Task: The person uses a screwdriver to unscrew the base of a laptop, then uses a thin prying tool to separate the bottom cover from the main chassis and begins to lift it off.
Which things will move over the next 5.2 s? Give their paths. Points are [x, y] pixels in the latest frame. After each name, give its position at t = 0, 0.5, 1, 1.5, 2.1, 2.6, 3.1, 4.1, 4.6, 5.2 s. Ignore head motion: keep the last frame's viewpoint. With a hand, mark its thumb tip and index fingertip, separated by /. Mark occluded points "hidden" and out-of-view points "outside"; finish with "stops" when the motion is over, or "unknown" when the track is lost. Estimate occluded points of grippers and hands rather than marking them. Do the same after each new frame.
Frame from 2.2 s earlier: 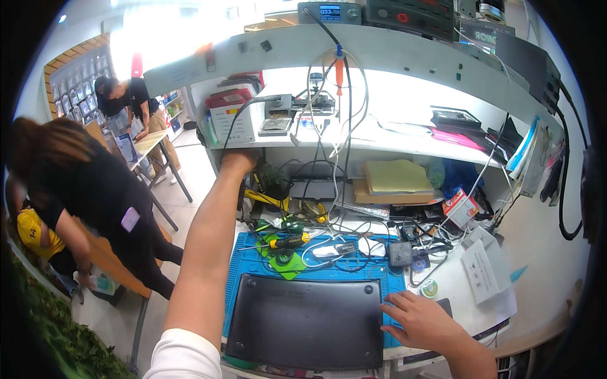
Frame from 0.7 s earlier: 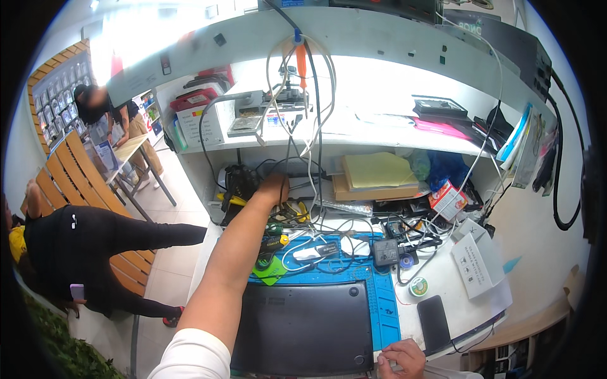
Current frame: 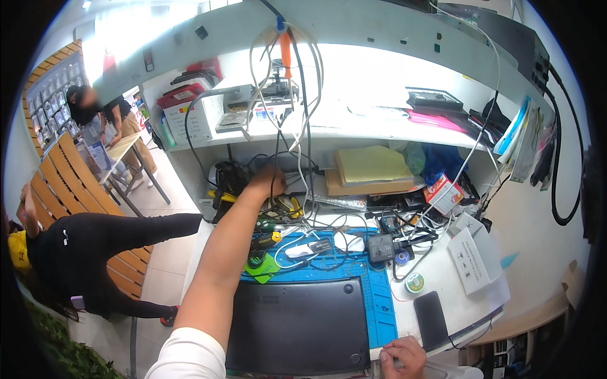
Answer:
thin metal prying tool: hidden hidden hidden hidden [177, 319] [172, 336] [180, 363] [185, 367] [179, 359] [180, 358]
left hand: [281, 185]/[282, 186] [269, 190]/[271, 183] [275, 188]/[273, 185] [207, 197]/[205, 198] [165, 302]/[164, 303] [190, 338]/[193, 339] [198, 355]/[198, 359] [207, 359]/[203, 363] [198, 353]/[196, 359] [199, 353]/[197, 357]
right hand: [385, 355]/[388, 352] [373, 356]/[377, 356] [382, 359]/[386, 355] [368, 360]/[371, 360] outside outside outside/[276, 378] [350, 356]/[369, 321] stops

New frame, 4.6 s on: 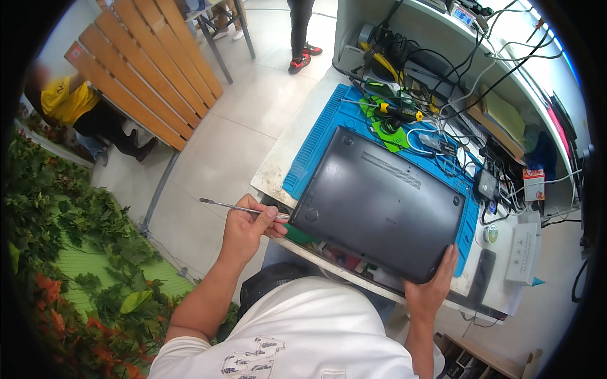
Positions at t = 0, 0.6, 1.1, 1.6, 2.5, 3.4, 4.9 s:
thin metal prying tool: [243, 208] [245, 207] [244, 213] [257, 237] [249, 203] [254, 192] [245, 232]
left hand: [273, 206]/[264, 213] [274, 206]/[267, 211] [280, 211]/[272, 216] [289, 220]/[282, 224] [288, 202]/[280, 207] [278, 188]/[280, 199] [279, 224]/[274, 223]
right hand: [409, 271]/[452, 245] [408, 269]/[453, 245] [410, 270]/[453, 245] [409, 269]/[453, 244] [405, 269]/[452, 245] [353, 276]/[386, 229] [292, 205]/[298, 205]

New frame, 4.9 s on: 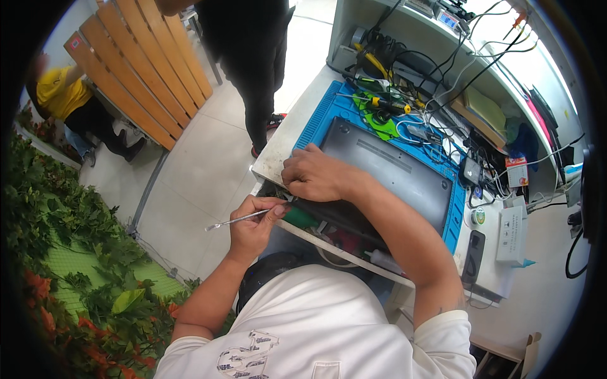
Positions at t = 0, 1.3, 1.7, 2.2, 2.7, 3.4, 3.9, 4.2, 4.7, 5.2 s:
thin metal prying tool: [247, 217] [246, 209] [248, 216] [241, 220] [241, 220] [250, 221] [263, 227] [277, 226] [275, 223] [280, 219]
left hand: [280, 208]/[274, 208] [280, 207]/[281, 201] [281, 208]/[278, 204] [271, 205]/[272, 203] [276, 206]/[275, 203] [284, 210]/[280, 207] [296, 214]/[292, 213] [313, 220]/[309, 218] [311, 220]/[308, 215] [317, 222]/[317, 216]
right hand: [293, 189]/[297, 190] [302, 247]/[300, 247] [322, 212]/[303, 216] [314, 210]/[297, 211] [419, 246]/[394, 233] [421, 250]/[395, 246] [426, 266]/[433, 260] [418, 266]/[436, 254] stops

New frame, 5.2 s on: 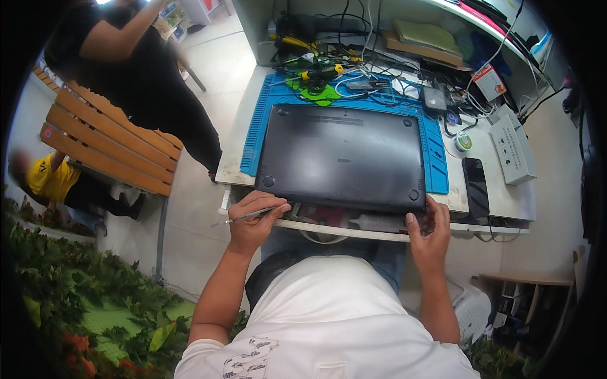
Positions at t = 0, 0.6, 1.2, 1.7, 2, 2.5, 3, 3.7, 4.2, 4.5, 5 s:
thin metal prying tool: [250, 215] [270, 238] [271, 220] [298, 239] [309, 240] [349, 239] [383, 239] [356, 240] [370, 245] [383, 242] [392, 241]
left hand: [287, 207]/[284, 201] [295, 212]/[293, 208] [303, 209]/[299, 205] [326, 216]/[325, 213] [334, 216]/[334, 215] [374, 219]/[379, 217] [403, 221]/[411, 220] [381, 218]/[386, 216] [389, 221]/[395, 219] [398, 223]/[410, 216] [408, 223]/[419, 219]
right hand: [410, 216]/[425, 197] [379, 220]/[391, 199] [413, 216]/[426, 199] [408, 218]/[424, 198] [403, 218]/[423, 198] [402, 217]/[423, 198] [411, 221]/[418, 201] stops

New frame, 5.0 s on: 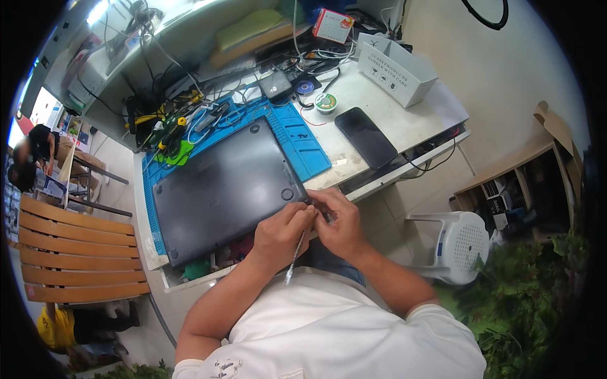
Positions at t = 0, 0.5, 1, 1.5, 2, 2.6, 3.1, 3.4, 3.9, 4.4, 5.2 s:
thin metal prying tool: [299, 245] [259, 219] [302, 149] [324, 153] [333, 157] [334, 165] [327, 153] [330, 156] [329, 155] [320, 149] [339, 175]
left hand: [308, 219]/[313, 210] [280, 216]/[270, 212] [306, 178]/[313, 159] [316, 179]/[327, 162] [312, 181]/[332, 168] [310, 185]/[328, 175] [307, 177]/[321, 167] [307, 179]/[321, 170] [307, 177]/[319, 168] [307, 171]/[318, 162] [293, 186]/[318, 177]
right hand: [316, 212]/[310, 192] [310, 225]/[312, 200] [300, 237]/[307, 206] [312, 220]/[310, 208] [311, 216]/[309, 208] [307, 217]/[306, 211] [309, 213]/[306, 208] [306, 216]/[306, 211] [307, 212]/[303, 208] [303, 215]/[301, 208] [300, 215]/[299, 210]

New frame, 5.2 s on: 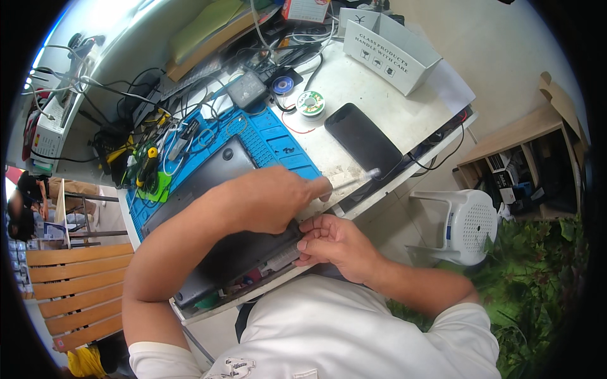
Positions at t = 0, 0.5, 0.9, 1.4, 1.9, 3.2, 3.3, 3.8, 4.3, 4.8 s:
thin metal prying tool: [337, 189] [327, 171] [327, 173] [325, 170] [323, 185] [206, 129] [164, 148] hidden hidden hidden
yellow and black screwdriver: [146, 169] [146, 169] [146, 169] [146, 169] [146, 169] [146, 169] [147, 167] [154, 162] [121, 164] [202, 161]
left hand: [287, 210]/[314, 194] [301, 199]/[311, 188] [296, 205]/[313, 185] [298, 196]/[311, 183] [289, 210]/[301, 198] [217, 155]/[217, 145] [170, 162]/[171, 156] [156, 200]/[152, 188] [124, 173]/[115, 155] [224, 175]/[163, 118]
right hand: [299, 244]/[298, 231] [303, 241]/[304, 228] [306, 242]/[303, 229] [299, 241]/[299, 222] [293, 249]/[296, 229] [299, 256]/[302, 231] [303, 255]/[304, 231] [322, 233]/[318, 214] [311, 234]/[311, 216] [311, 234]/[310, 218]

